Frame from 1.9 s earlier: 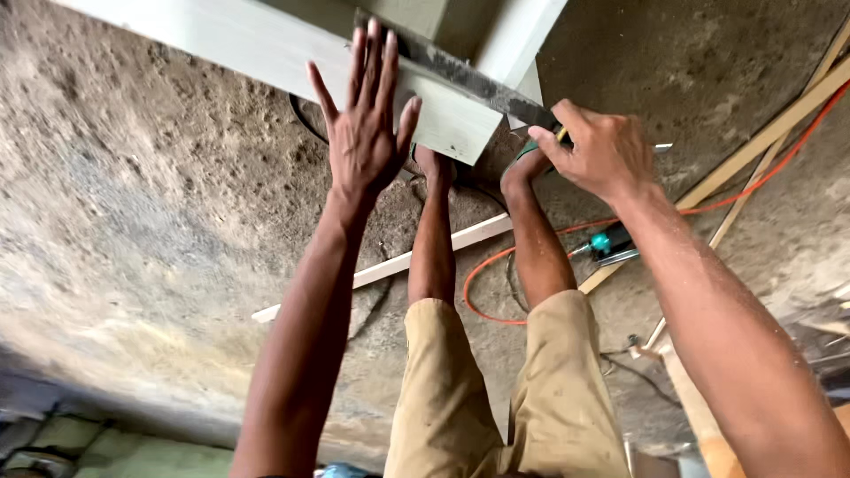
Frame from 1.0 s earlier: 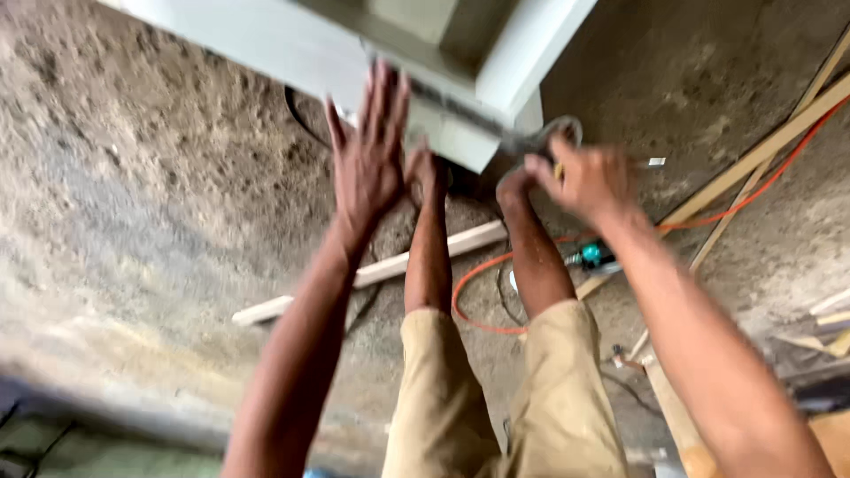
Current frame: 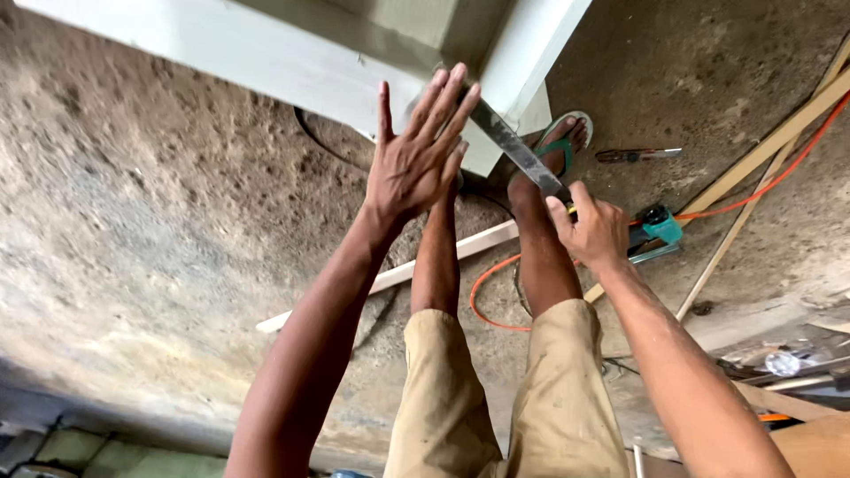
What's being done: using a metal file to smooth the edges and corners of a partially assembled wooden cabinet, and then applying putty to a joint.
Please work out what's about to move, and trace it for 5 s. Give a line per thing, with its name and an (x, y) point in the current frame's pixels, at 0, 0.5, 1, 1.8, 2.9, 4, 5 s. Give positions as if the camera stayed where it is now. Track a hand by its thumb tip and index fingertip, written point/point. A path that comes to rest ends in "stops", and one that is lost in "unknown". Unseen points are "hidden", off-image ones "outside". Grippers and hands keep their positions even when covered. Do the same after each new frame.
metal file with black and yellow handle: (523, 155) (456, 228) (529, 207) (499, 200) (534, 307) (667, 239) (660, 190)
left hand: (469, 143)/(478, 88) (378, 197)/(352, 172) (419, 190)/(452, 151) (373, 170)/(420, 125) (392, 184)/(381, 161) (529, 120)/(516, 106) (533, 109)/(521, 107)
right hand: (552, 202)/(574, 201) (522, 272)/(499, 245) (589, 258)/(569, 224) (549, 243)/(525, 212) (578, 361)/(571, 330) (658, 287)/(641, 266) (653, 234)/(652, 214)

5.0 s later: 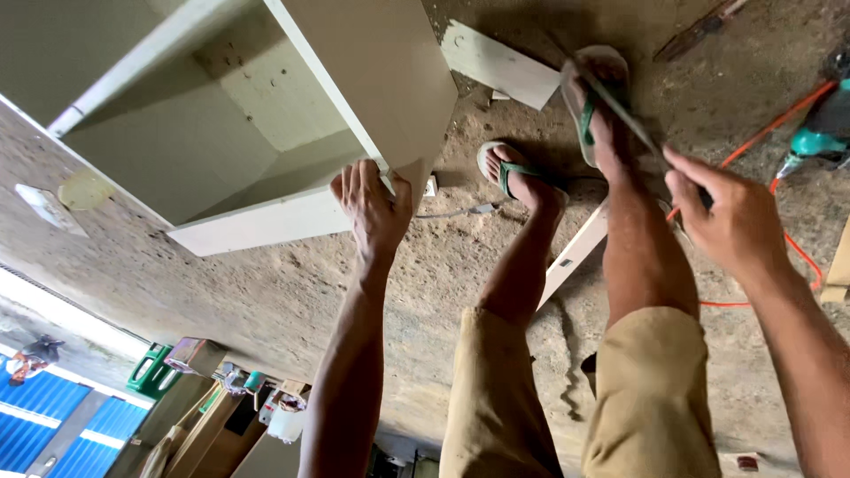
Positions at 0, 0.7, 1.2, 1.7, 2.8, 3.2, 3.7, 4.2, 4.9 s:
metal file with black and yellow handle: (635, 126) outside (537, 81) stops
left hand: (394, 177)/(385, 182) (410, 210)/(391, 200) (416, 212)/(386, 196) (416, 211)/(391, 199) (426, 219)/(399, 194) (427, 218)/(375, 204) (427, 211)/(379, 199) (409, 194)/(398, 197) (409, 191)/(400, 198)
right hand: (671, 180)/(665, 150) (652, 92)/(687, 88) (411, 189)/(369, 180) (401, 204)/(381, 180) (414, 208)/(386, 177) (425, 219)/(391, 182) (406, 193)/(389, 183) stops

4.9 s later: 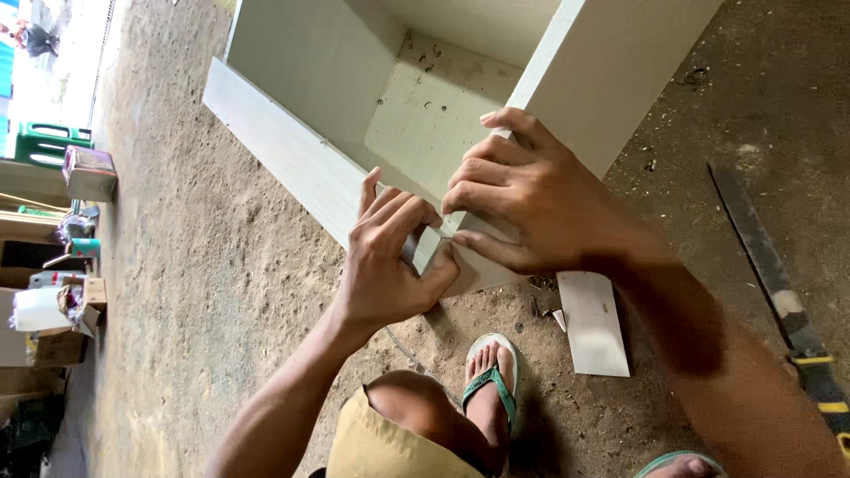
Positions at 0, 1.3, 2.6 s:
left hand: (448, 245)/(431, 239) (442, 239)/(433, 236) (445, 274)/(422, 248)
right hand: (448, 234)/(452, 213) (452, 200)/(447, 207) (510, 268)/(510, 231)

